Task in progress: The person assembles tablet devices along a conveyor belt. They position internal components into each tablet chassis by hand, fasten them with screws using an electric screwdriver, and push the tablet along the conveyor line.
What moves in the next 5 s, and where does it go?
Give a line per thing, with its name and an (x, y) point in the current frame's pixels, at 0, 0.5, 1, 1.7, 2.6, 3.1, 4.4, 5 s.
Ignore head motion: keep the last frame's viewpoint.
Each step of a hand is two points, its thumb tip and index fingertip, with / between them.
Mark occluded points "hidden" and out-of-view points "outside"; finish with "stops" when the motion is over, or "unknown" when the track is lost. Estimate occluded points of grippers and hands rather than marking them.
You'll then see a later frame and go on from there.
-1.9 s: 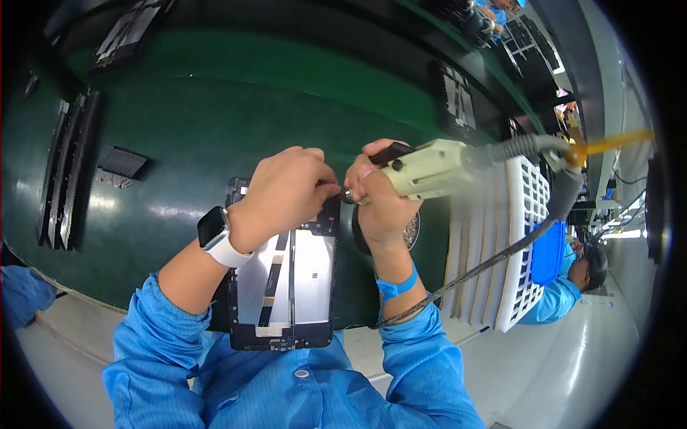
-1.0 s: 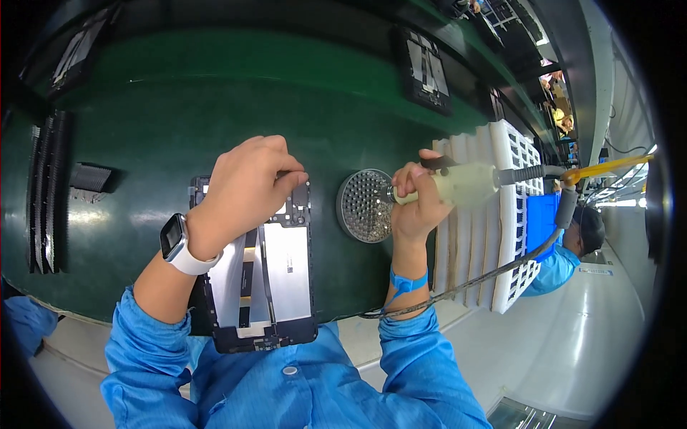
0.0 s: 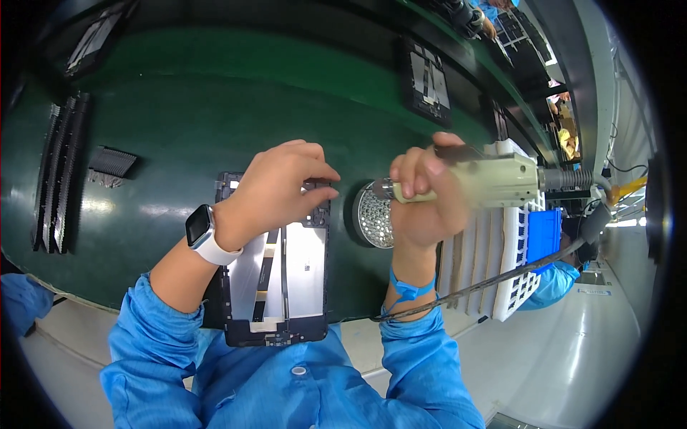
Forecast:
pale green electric screwdriver: (478, 182) (447, 182) (447, 188) (435, 187) (407, 182) (467, 199) (448, 206) (463, 205)
open tablet chassis: (275, 261) (259, 255) (265, 259) (265, 260) (269, 287) (317, 292) (239, 17) (239, 17)
open tablet chassis: (429, 84) (429, 84) (429, 84) (429, 84) (429, 84) (429, 84) (390, 50) (318, 172)
left hand: (328, 192)/(329, 178) (336, 204)/(329, 194) (336, 206)/(329, 194) (320, 187)/(330, 167) (322, 187)/(328, 175) (313, 339)/(325, 312) (363, 49)/(356, 44) (240, 230)/(230, 196)
right hand: (435, 161)/(439, 133) (398, 164)/(400, 132) (387, 171)/(396, 138) (379, 177)/(388, 148) (343, 181)/(348, 157) (433, 186)/(441, 169) (407, 197)/(431, 183) (415, 194)/(427, 175)

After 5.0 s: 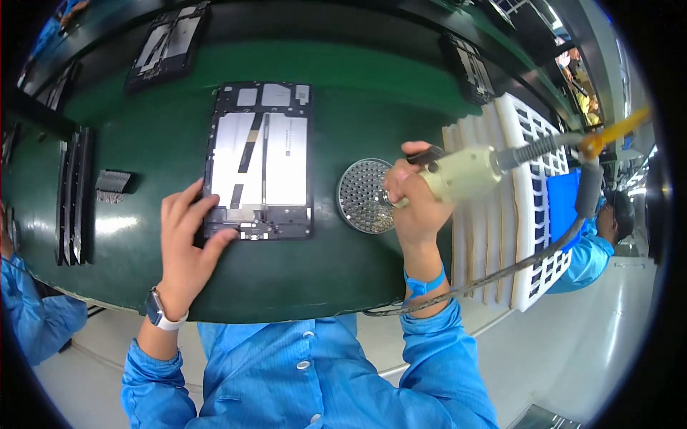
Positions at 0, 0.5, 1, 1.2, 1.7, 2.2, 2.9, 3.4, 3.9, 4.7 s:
pale green electric screwdriver: (456, 176) (452, 181) (452, 179) (453, 180) (475, 196) (466, 199) (464, 207) (461, 198) (463, 192) (464, 201)
open tablet chassis: (261, 161) (259, 162) (258, 162) (258, 162) (258, 162) (258, 162) (259, 165) (261, 168) (252, 171) (252, 171)
small black wired component: hidden hidden hidden hidden hidden (160, 135) (290, 91) (292, 88) (287, 94) (288, 88)
left hand: (226, 228)/(211, 197) (247, 249)/(226, 209) unknown
right hand: (396, 170)/(408, 147) (399, 177)/(407, 156) (397, 176)/(406, 157) (396, 176)/(405, 156) (427, 181)/(437, 154) (404, 181)/(422, 156) (403, 183)/(417, 160) (404, 178)/(418, 152) stops

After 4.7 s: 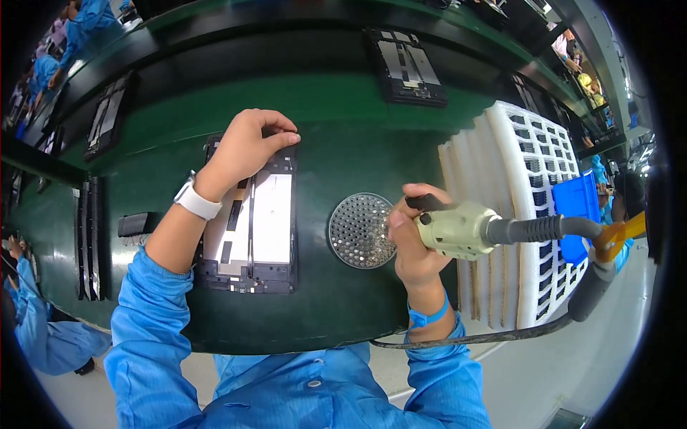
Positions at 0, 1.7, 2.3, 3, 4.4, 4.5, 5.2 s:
pale green electric screwdriver: (456, 231) (355, 193) (351, 196) (454, 179) (388, 214) (366, 217) (330, 243)
open tablet chassis: (249, 216) (257, 302) (256, 303) (250, 302) (246, 302) (247, 303) (243, 307)
small black wired component: (275, 131) (286, 221) (289, 222) (278, 223) (279, 218) stops
left hand: (293, 138)/(289, 136) (287, 227)/(292, 217) stops
right hand: (395, 214)/(408, 185) (299, 199)/(300, 164) (289, 208)/(288, 182) (409, 168)/(413, 147) (338, 209)/(339, 164) (314, 219)/(312, 173) (276, 240)/(276, 206)

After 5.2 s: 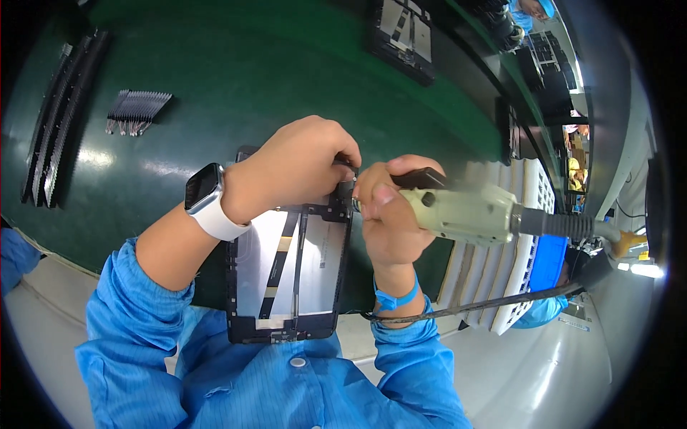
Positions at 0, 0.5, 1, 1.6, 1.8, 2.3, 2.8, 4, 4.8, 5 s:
pale green electric screwdriver: (453, 212) (498, 208) (482, 215) (468, 207) (475, 204) (491, 199) (488, 194) (481, 203) (505, 203) (491, 181)
open tablet chassis: (290, 252) (329, 261) (373, 139) outside stops
open tablet chassis: (404, 38) (404, 38) (404, 38) (404, 38) (409, 15) (381, 89) (330, 135) (303, 132) (292, 243) (291, 253)
small black wired component: hidden hidden hidden hidden hidden hidden hidden (365, 63) (342, 150) (345, 166)
left hand: (341, 172)/(352, 165) (319, 228)/(338, 196) (296, 237)/(300, 210) (313, 44)/(319, 12) (348, 36)/(346, 11) (299, 84)/(296, 67) (158, 114)/(169, 86) (378, 77)/(372, 65) (353, 161)/(349, 160) (352, 170)/(352, 171)
right hand: (383, 188)/(395, 155) (464, 186)/(477, 163) (438, 187)/(459, 173) (436, 186)/(457, 175) (440, 180)/(461, 170) (453, 177)/(466, 167) (452, 175)/(460, 164) (442, 178)/(468, 171) (461, 177)/(476, 155) (428, 158)/(443, 133)

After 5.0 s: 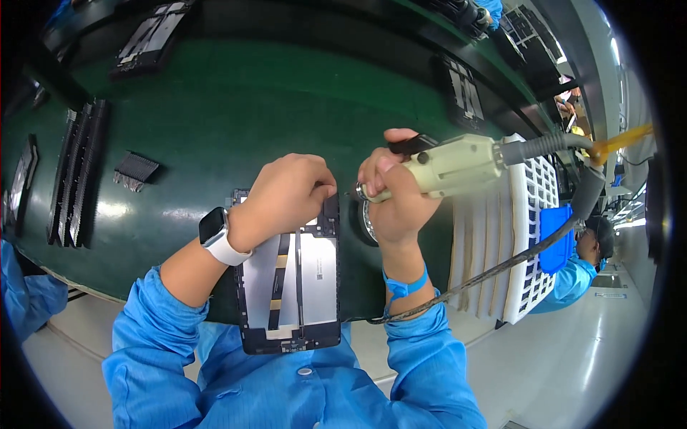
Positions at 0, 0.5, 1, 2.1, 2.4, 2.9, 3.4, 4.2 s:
pale green electric screwdriver: (451, 167) (429, 173) (442, 173) (476, 181) (480, 202) (420, 197) (436, 193) (456, 190)
open tablet chassis: (288, 272) (286, 269) (288, 272) (296, 265) (289, 267) (275, 260) (266, 287) (233, 18)
left hand: (326, 188)/(328, 189) (327, 190)/(329, 191) (328, 190)/(328, 192) (325, 188)/(325, 191) (327, 190)/(329, 193) (326, 187)/(328, 190) (325, 307)/(322, 282) (320, 90)/(320, 66)
right hand: (381, 161)/(390, 134) (364, 169)/(371, 147) (374, 169)/(382, 143) (435, 168)/(442, 154) (432, 183)/(440, 155) (355, 193)/(358, 166) (372, 191)/(384, 166) (415, 178)/(428, 160)

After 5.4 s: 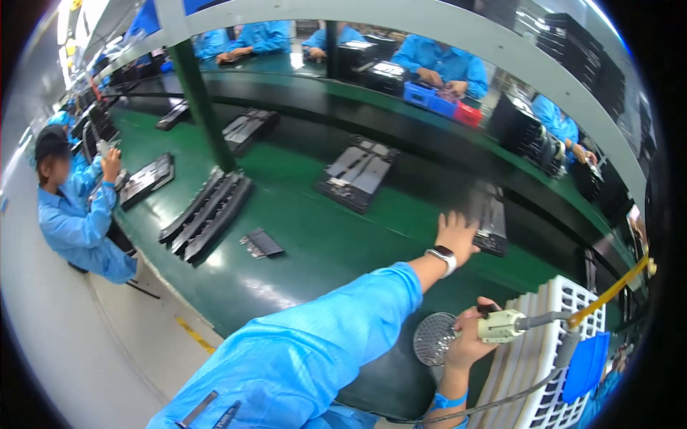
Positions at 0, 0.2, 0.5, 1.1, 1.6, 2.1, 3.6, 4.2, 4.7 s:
pale green electric screwdriver: (499, 326) (497, 321) (502, 329) (502, 324) (495, 326) (481, 338) (492, 336) (497, 331) (483, 303)
open tablet chassis: (488, 220) (482, 207) (426, 234) (369, 302) (369, 302) (369, 302) (362, 305) (358, 332) (347, 353)
small black wired component: hidden hidden hidden hidden (273, 232) (274, 236) (415, 255) (355, 269) hidden
left hand: (477, 249)/(477, 221) (471, 212)/(467, 204) (390, 235)/(391, 228) (270, 245)/(274, 233) (267, 235)/(278, 225) (268, 237)/(277, 228) (421, 265)/(418, 256) (362, 276)/(364, 266) (401, 304)/(400, 304)
right hand: (469, 312)/(484, 300) (464, 308)/(480, 297) (470, 312)/(484, 301) (467, 308)/(486, 293) (455, 317)/(468, 300) (445, 328)/(456, 310) (460, 322)/(474, 307) (464, 315)/(478, 302) (445, 292)/(452, 272)

